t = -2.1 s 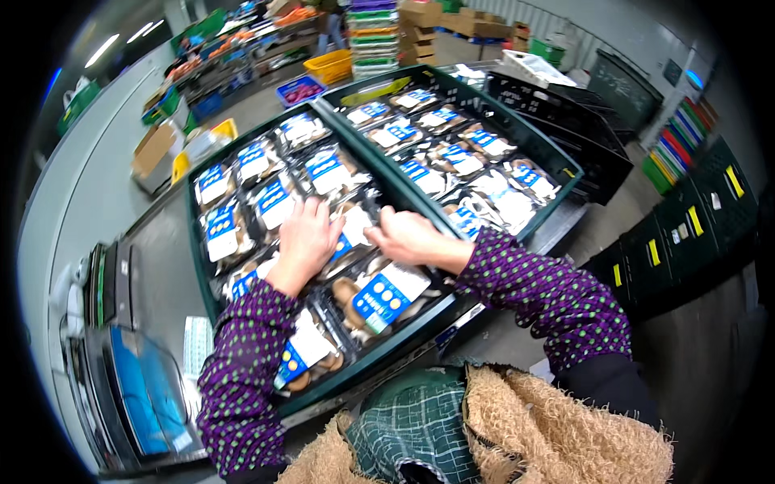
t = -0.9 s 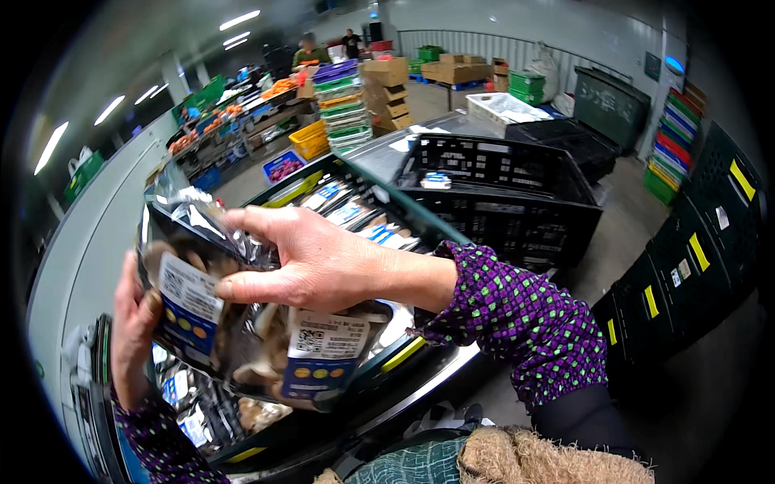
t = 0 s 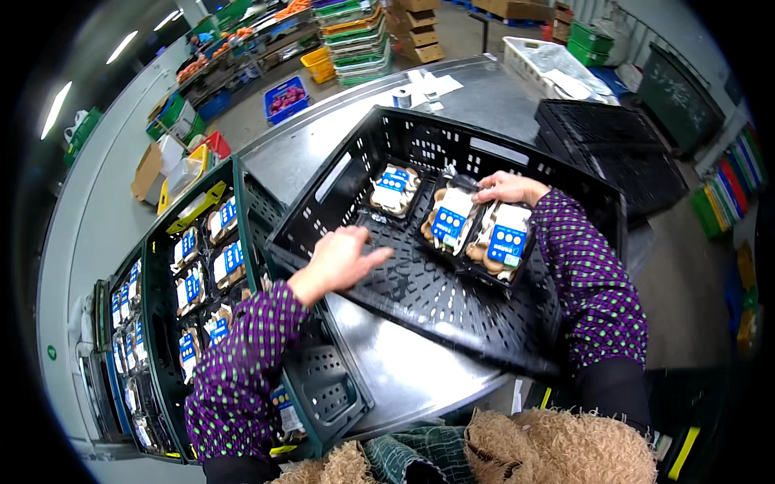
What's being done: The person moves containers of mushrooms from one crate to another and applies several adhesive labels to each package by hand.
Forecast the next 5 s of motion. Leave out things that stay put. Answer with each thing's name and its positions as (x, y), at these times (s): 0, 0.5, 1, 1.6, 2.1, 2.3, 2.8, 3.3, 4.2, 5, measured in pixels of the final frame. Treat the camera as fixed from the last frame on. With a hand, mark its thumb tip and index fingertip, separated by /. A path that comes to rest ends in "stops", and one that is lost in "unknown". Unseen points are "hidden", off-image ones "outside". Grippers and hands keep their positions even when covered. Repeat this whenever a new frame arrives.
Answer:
pair of labelled mushroom packs: (477, 230) (469, 227) (454, 206) stops
pair of labelled mushroom packs: (216, 329) (216, 329) (216, 329) (256, 325) (215, 343) (128, 322) (549, 233) (540, 238) stops
labelled mushroom pack: (188, 353) (188, 353) (195, 350) (202, 347) (207, 353) (207, 349) (212, 353) (205, 351) (310, 233) hidden
left hand: (382, 254)/(363, 244) (393, 268)/(375, 248) (215, 338)/(206, 334) (213, 312)/(201, 307) (189, 314)/(192, 312) (206, 311)/(197, 307) (205, 333)/(194, 332) (193, 338)/(186, 341) (316, 303)/(297, 303) (229, 376)/(230, 380)
right hand: (476, 200)/(477, 198) (454, 273)/(450, 231) (290, 328)/(275, 306) (241, 300)/(253, 284) (204, 305)/(208, 300) (121, 244)/(128, 238) (555, 187)/(558, 183) (544, 195)/(552, 201) (335, 205)/(333, 181) (237, 332)/(231, 317)

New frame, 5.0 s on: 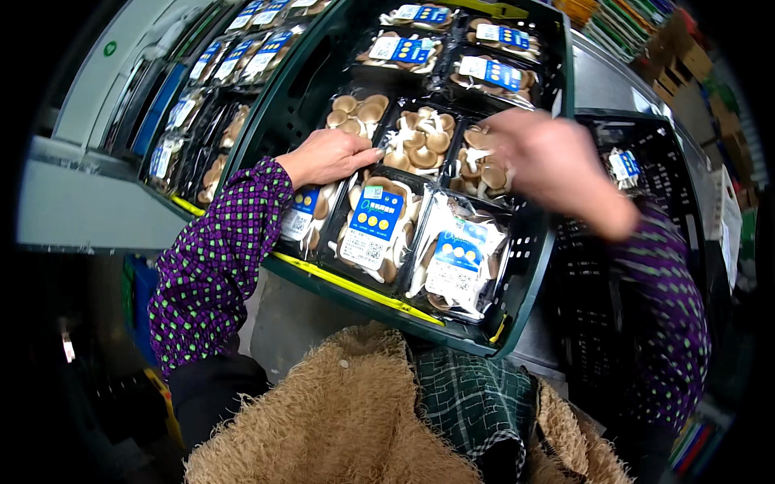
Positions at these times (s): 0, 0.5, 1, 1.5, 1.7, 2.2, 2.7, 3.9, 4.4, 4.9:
three labelled mushroom packs: (375, 226) (380, 204) (735, 315) (603, 292) (618, 294) stops
labelled mushroom pack: (494, 77) (494, 77) (494, 77) (494, 77) (494, 77) (494, 77) (494, 77) (691, 324) (624, 370) (617, 357)
left hand: (378, 157)/(362, 161) (340, 107)/(320, 112) (745, 179)/(731, 161) (608, 258)/(596, 244) (629, 251)/(635, 239) (672, 178)/(681, 169) (424, 76)/(412, 63) (671, 342)/(674, 337) (627, 240)/(624, 228) (642, 252)/(644, 248)
right hand: (494, 141)/(495, 121) (397, 164)/(409, 137) (743, 265)/(744, 272) (636, 288)/(637, 298) (641, 334)/(641, 340) (646, 284)/(659, 277) (627, 326)/(630, 326) (687, 320)/(681, 312) (627, 360)/(634, 356) (603, 379)/(617, 354)

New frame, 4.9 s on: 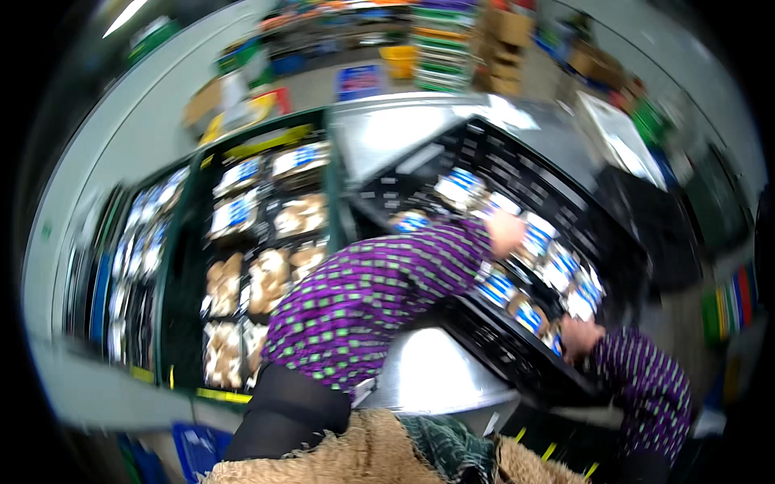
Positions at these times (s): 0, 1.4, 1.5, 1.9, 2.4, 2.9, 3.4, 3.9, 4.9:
labelled mushroom pack: (300, 160) (266, 118) (292, 105) (574, 235) (531, 240) (528, 231) (504, 229) hidden hidden
pair of labelled mushroom packs: (237, 196) (238, 199) (220, 183) (446, 176) (468, 196) (476, 188) stops
left hand: (508, 244)/(508, 240) (211, 160)/(205, 165) (208, 136)/(201, 138) (471, 142)/(459, 134) (489, 188)/(493, 169) (471, 185)/(466, 167) (134, 242)/(132, 243) (133, 322)/(122, 315) (159, 248)/(151, 246)
right hand: (569, 363)/(568, 334) (292, 102)/(298, 99) (344, 77)/(354, 73) (599, 216)/(607, 214) (552, 238)/(560, 231) (545, 231)/(553, 228) (503, 215)/(502, 204) (175, 269)/(191, 256) (163, 195)/(176, 184)

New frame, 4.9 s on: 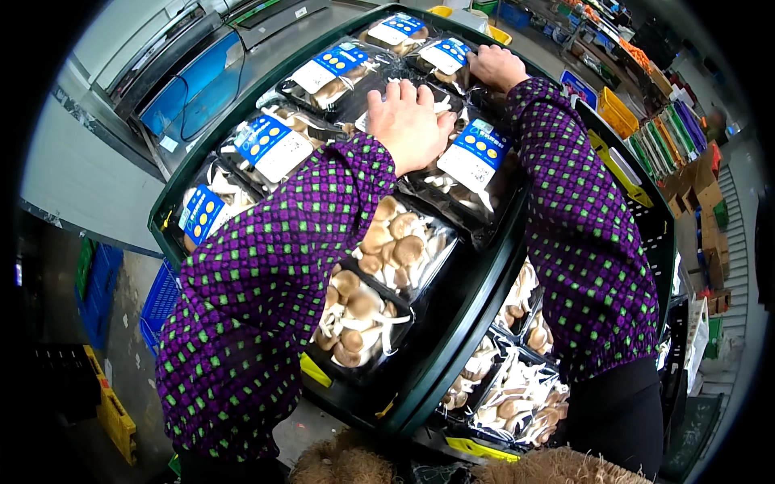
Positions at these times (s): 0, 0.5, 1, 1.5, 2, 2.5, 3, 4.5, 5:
pair of labelled mushroom packs: (466, 67) (473, 74) (714, 149) (682, 419) (636, 427) (638, 426) (646, 431) stops
pair of labelled mushroom packs: (430, 143) (439, 150) (467, 137) (411, 116) (643, 155) (657, 364) (633, 361) hidden hidden
pair of labelled mushroom packs: (242, 178) (242, 178) hidden hidden hidden hidden hidden (257, 170) (257, 172)
left hand: (444, 117)/(421, 94) (451, 124)/(426, 92) (452, 104)/(457, 88) (429, 77)/(419, 79) (603, 9)/outside (679, 370)/(669, 354) (662, 340)/(655, 326) (342, 231)/(331, 217) (295, 237)/(286, 221)

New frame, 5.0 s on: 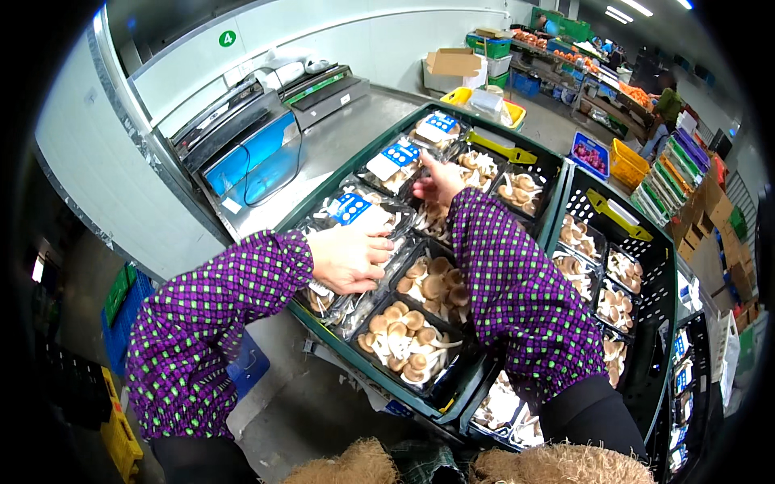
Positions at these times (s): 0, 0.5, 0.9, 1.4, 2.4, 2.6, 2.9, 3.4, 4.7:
labelled mushroom pack: (395, 163) (406, 139) (649, 177) hidden outside (661, 483) outside outside hidden
pair of labelled mushroom packs: (343, 238) (347, 251) (345, 247) (728, 372) (657, 444) (658, 444) (657, 443) (670, 438) (670, 438)
strip of blue adhesive labels: (394, 407) hidden hidden hidden hidden hidden hidden hidden (400, 425)
left hand: (373, 288)/(366, 276) (391, 298)/(366, 285) (376, 171)/(378, 175) unknown
right hand: (417, 152)/(424, 164) (425, 124)/(449, 119) (681, 170)/(675, 149) unknown

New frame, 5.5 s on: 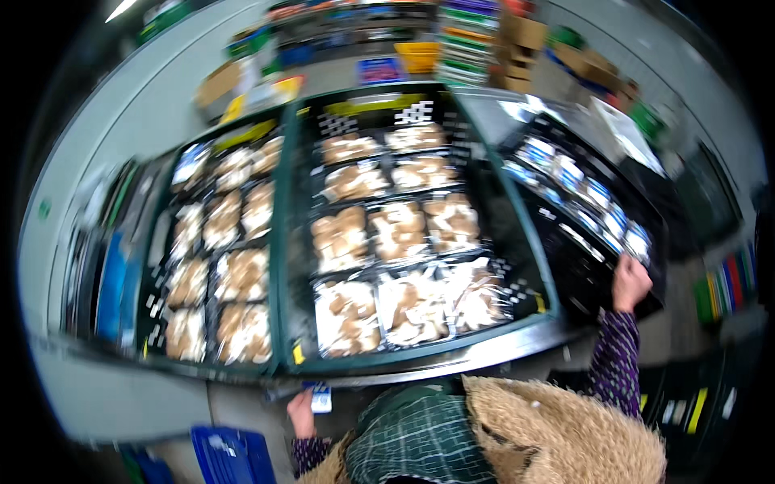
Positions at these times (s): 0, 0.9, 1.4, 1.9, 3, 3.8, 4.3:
labelled mushroom pack: (191, 165) (199, 166) (259, 59) (577, 139) hidden hidden hidden
strip of blue adhesive labels: (318, 397) hidden hidden hidden (332, 379) (281, 422) (321, 433)
left hand: (310, 391)/(315, 392) (192, 181)/(189, 179) (216, 98)/(220, 98) (395, 241)/(391, 231) (310, 381)/(316, 384) (261, 408)/(272, 413) (314, 426)/(321, 433)
right hand: (628, 255)/(631, 267) (443, 233)/(452, 217) (408, 223)/(432, 181) (594, 138)/(584, 143) (459, 345)/(461, 314) (351, 408)/(329, 383) (351, 365)/(323, 335)

